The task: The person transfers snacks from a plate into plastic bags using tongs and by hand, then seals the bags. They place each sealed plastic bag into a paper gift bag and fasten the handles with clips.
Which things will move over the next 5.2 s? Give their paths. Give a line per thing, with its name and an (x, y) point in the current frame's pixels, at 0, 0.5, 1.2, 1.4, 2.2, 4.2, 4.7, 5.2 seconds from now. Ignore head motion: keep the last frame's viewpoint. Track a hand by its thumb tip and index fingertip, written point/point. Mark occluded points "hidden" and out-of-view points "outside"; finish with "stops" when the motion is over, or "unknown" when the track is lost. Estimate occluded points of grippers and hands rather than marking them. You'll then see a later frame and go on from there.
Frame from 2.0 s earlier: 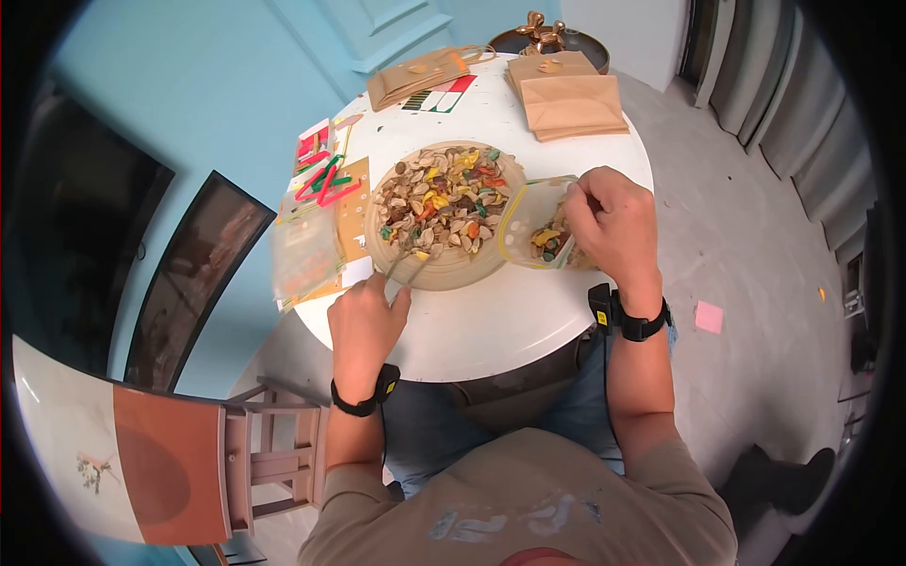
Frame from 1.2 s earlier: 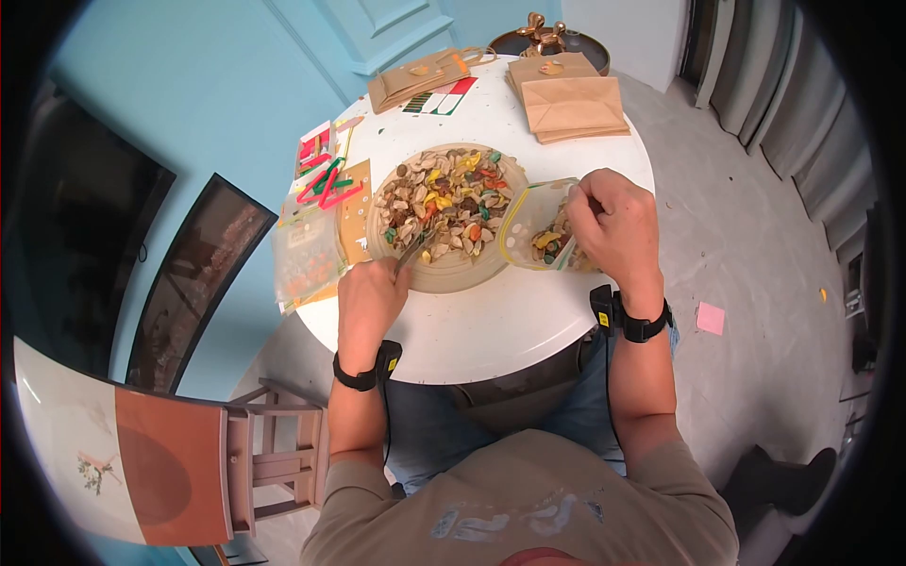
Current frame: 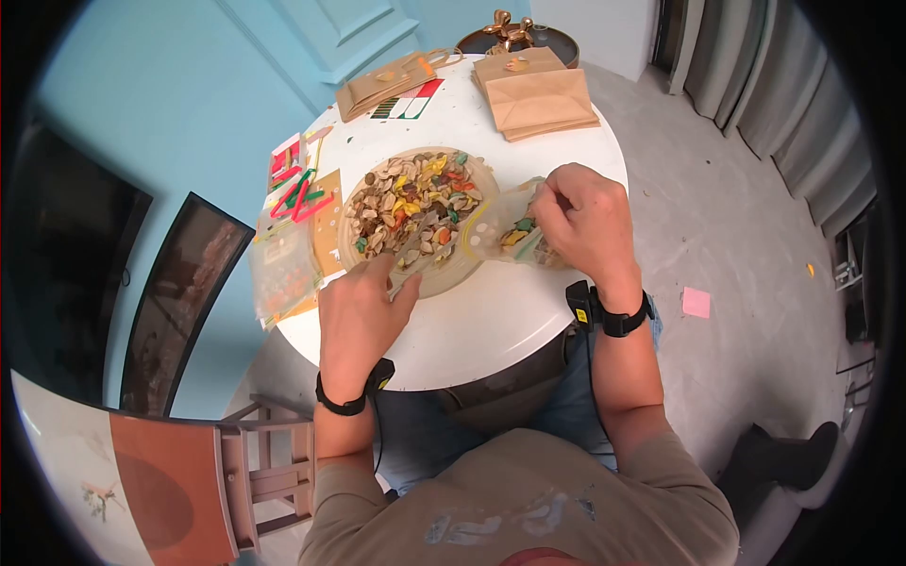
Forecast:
metal tongs: (408, 260) (394, 263) (413, 245) (410, 250) (451, 260) (403, 339) (403, 334) (437, 270)
left hand: (415, 283)/(395, 265) (417, 290)/(396, 283) (412, 264)/(398, 268) (406, 267)/(391, 272) (452, 281)/(436, 252) (391, 362)/(380, 360) (388, 359)/(378, 355) (438, 286)/(422, 263)

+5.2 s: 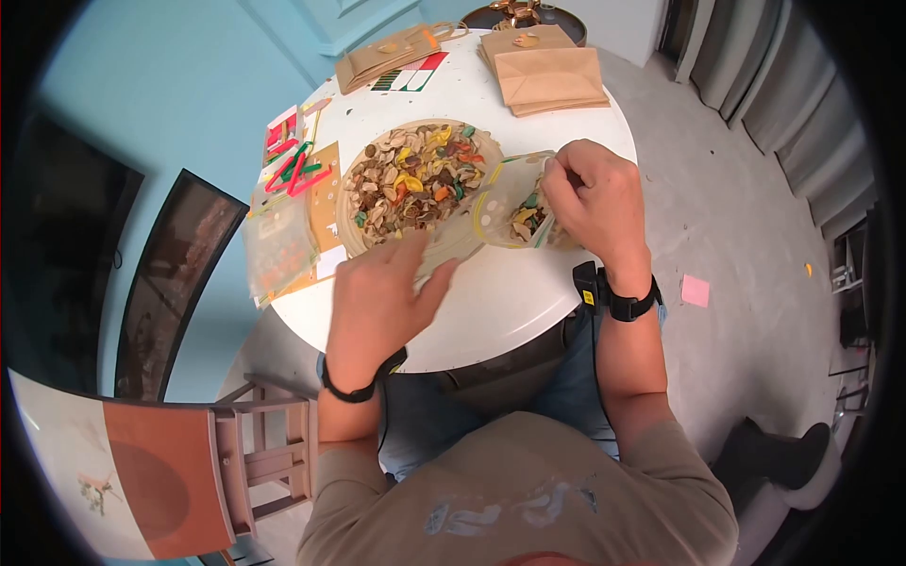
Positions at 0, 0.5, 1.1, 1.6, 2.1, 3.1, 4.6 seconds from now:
metal tongs: (446, 246) (387, 254) (387, 223) (395, 220) (455, 235) (399, 215) (417, 209)
left hand: (447, 262)/(430, 238) (386, 278)/(367, 267) (386, 241)/(373, 248) (384, 250)/(371, 251) (452, 253)/(433, 229) (400, 233)/(385, 238) (408, 227)/(390, 234)

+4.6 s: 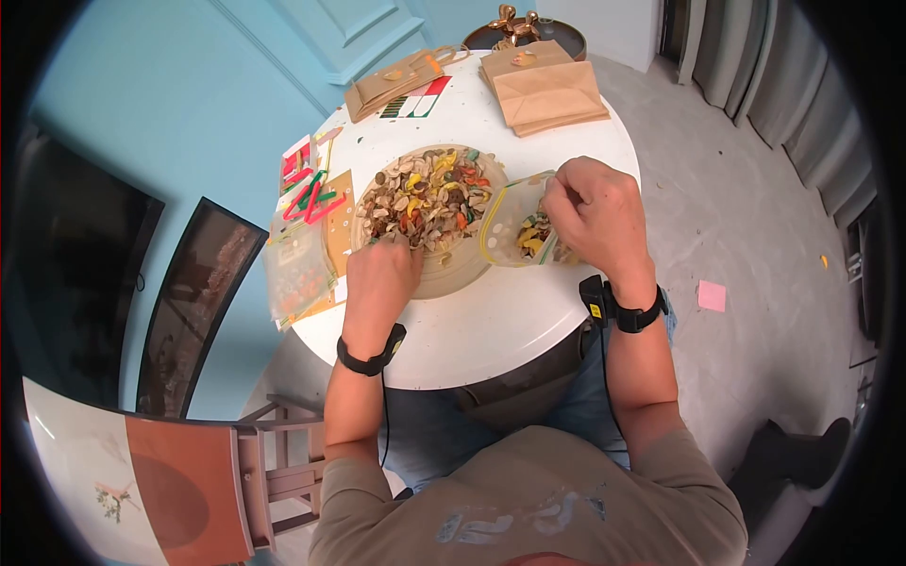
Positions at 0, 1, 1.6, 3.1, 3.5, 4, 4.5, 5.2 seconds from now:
metal tongs: (425, 233) (501, 251) (399, 246) stops
clear zip bag with orange dots and snacks: (524, 224) (526, 223) (525, 225) (467, 287) (438, 327) (415, 321) (433, 330) (437, 345)
left hand: (417, 251)/(400, 258) (487, 280)/(478, 260) (395, 270)/(378, 266) (399, 337)/(389, 276) (392, 359)/(390, 351) (382, 308)/(366, 297) (377, 313)/(361, 291) (375, 314)/(364, 313)
right hand: (557, 184)/(568, 195) (557, 188)/(564, 194) (558, 186)/(566, 194) (501, 218)/(491, 215) (468, 257)/(454, 255) (470, 266)/(458, 243) (467, 284)/(470, 271) (437, 303)/(457, 287)

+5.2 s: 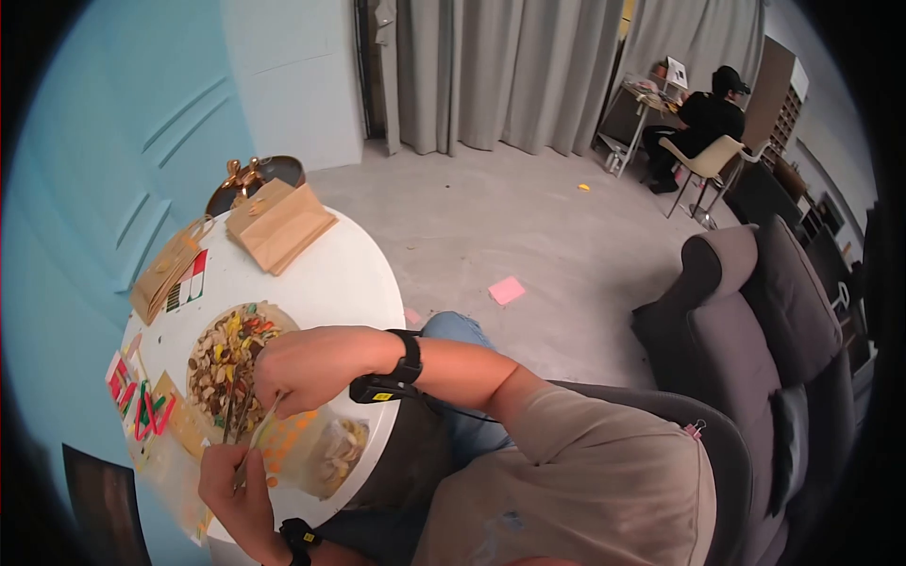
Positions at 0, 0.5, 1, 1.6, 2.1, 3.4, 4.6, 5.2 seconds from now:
clear zip bag with orange dots and snacks: (311, 449) (317, 453) (317, 454) (320, 458) (318, 459) (314, 459) (293, 456) (291, 453)
left hand: (253, 457)/(246, 460) (258, 453)/(255, 455) (253, 451)/(251, 453) (261, 438)/(255, 428) (265, 440)/(257, 436) (260, 455)/(250, 458) (256, 448)/(249, 448) (257, 450)/(248, 446)
right hand: (287, 415)/(293, 397) (287, 424)/(289, 411) (283, 428)/(283, 418) (282, 436)/(284, 422) (280, 438)/(283, 426) (280, 431)/(281, 421) (265, 431)/(263, 425) (282, 415)/(287, 403)

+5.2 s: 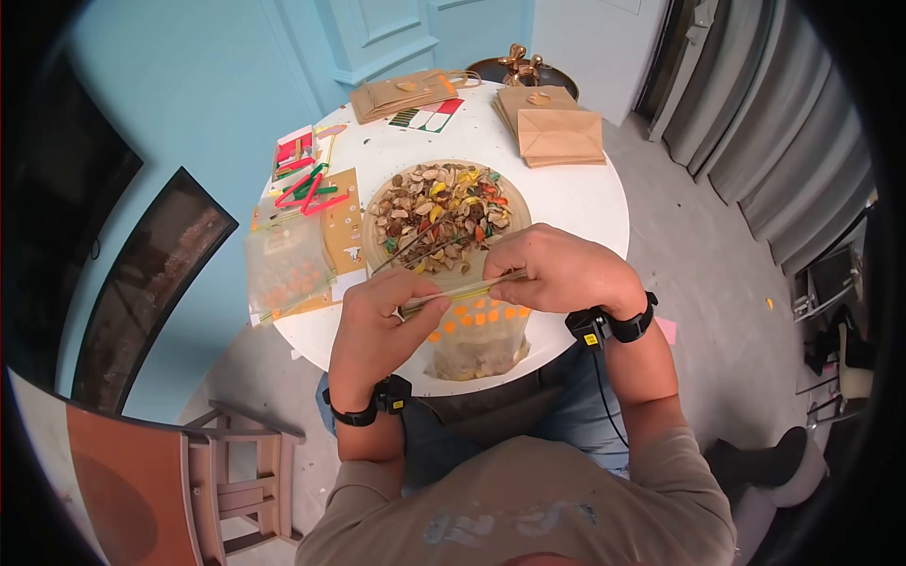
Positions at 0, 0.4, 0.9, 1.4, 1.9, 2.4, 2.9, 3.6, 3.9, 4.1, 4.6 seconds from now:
clear zip bag with orange dots and snacks: (476, 330) (475, 329) (475, 340) (473, 343) (481, 328) (481, 348) (497, 424) (500, 421) (497, 416) (504, 402) (643, 218)
brown paper gift bag: (552, 127) (552, 127) (552, 127) (552, 127) (543, 126) (545, 124) (502, 108) (485, 180) stops
left hand: (443, 303)/(435, 293) (444, 302)/(434, 293) (447, 306)/(440, 300) (448, 310)/(437, 304) (444, 325)/(436, 302) (439, 361)/(428, 297) (496, 386)/(487, 354) (485, 369)/(479, 369) (490, 365)/(483, 365) (487, 363)/(488, 357) (409, 156)/(394, 143)
right hand: (498, 291)/(510, 285) (499, 289)/(502, 282) (479, 301)/(480, 291) (474, 307)/(478, 296) (527, 127)/(525, 112) (555, 117)/(554, 111) (556, 106)/(562, 98) (585, 415)/(560, 395) (553, 431)/(548, 425) (571, 395)/(572, 394) (674, 192)/(669, 197)

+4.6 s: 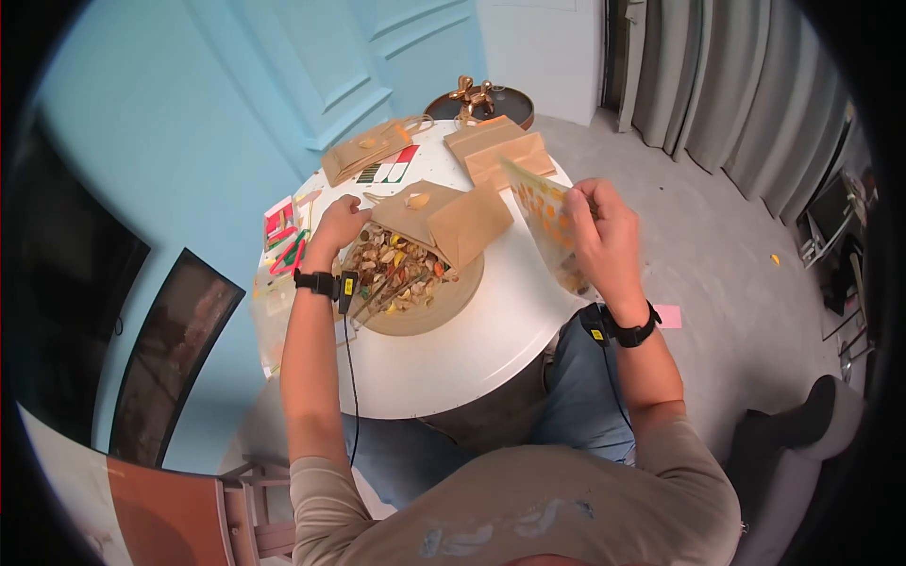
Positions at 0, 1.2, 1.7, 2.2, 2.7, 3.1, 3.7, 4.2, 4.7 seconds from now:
clear zip bag with orange dots and snacks: (549, 226) (522, 275) (532, 274) (566, 252) (614, 238) (508, 224) (381, 291) (393, 333) (369, 363)
brown paper gift bag: (442, 221) (456, 215) (462, 218) (458, 204) (408, 399) (392, 411) (413, 381) (409, 385) (389, 377)
left hand: (367, 213)/(355, 204) (394, 194)/(393, 185) (400, 212)/(396, 191) (418, 189)/(428, 175) (343, 403)/(353, 396) (346, 440)/(344, 436) (355, 400)/(353, 386) (349, 389)/(355, 381) (331, 389)/(327, 389)
right hand: (573, 193)/(574, 198) (527, 321)/(523, 285) (535, 306)/(516, 280) (573, 258)/(571, 245) (637, 225)/(623, 214) (554, 171)/(511, 146) (395, 245)/(372, 235) (394, 339)/(369, 314) (460, 353)/(471, 341)

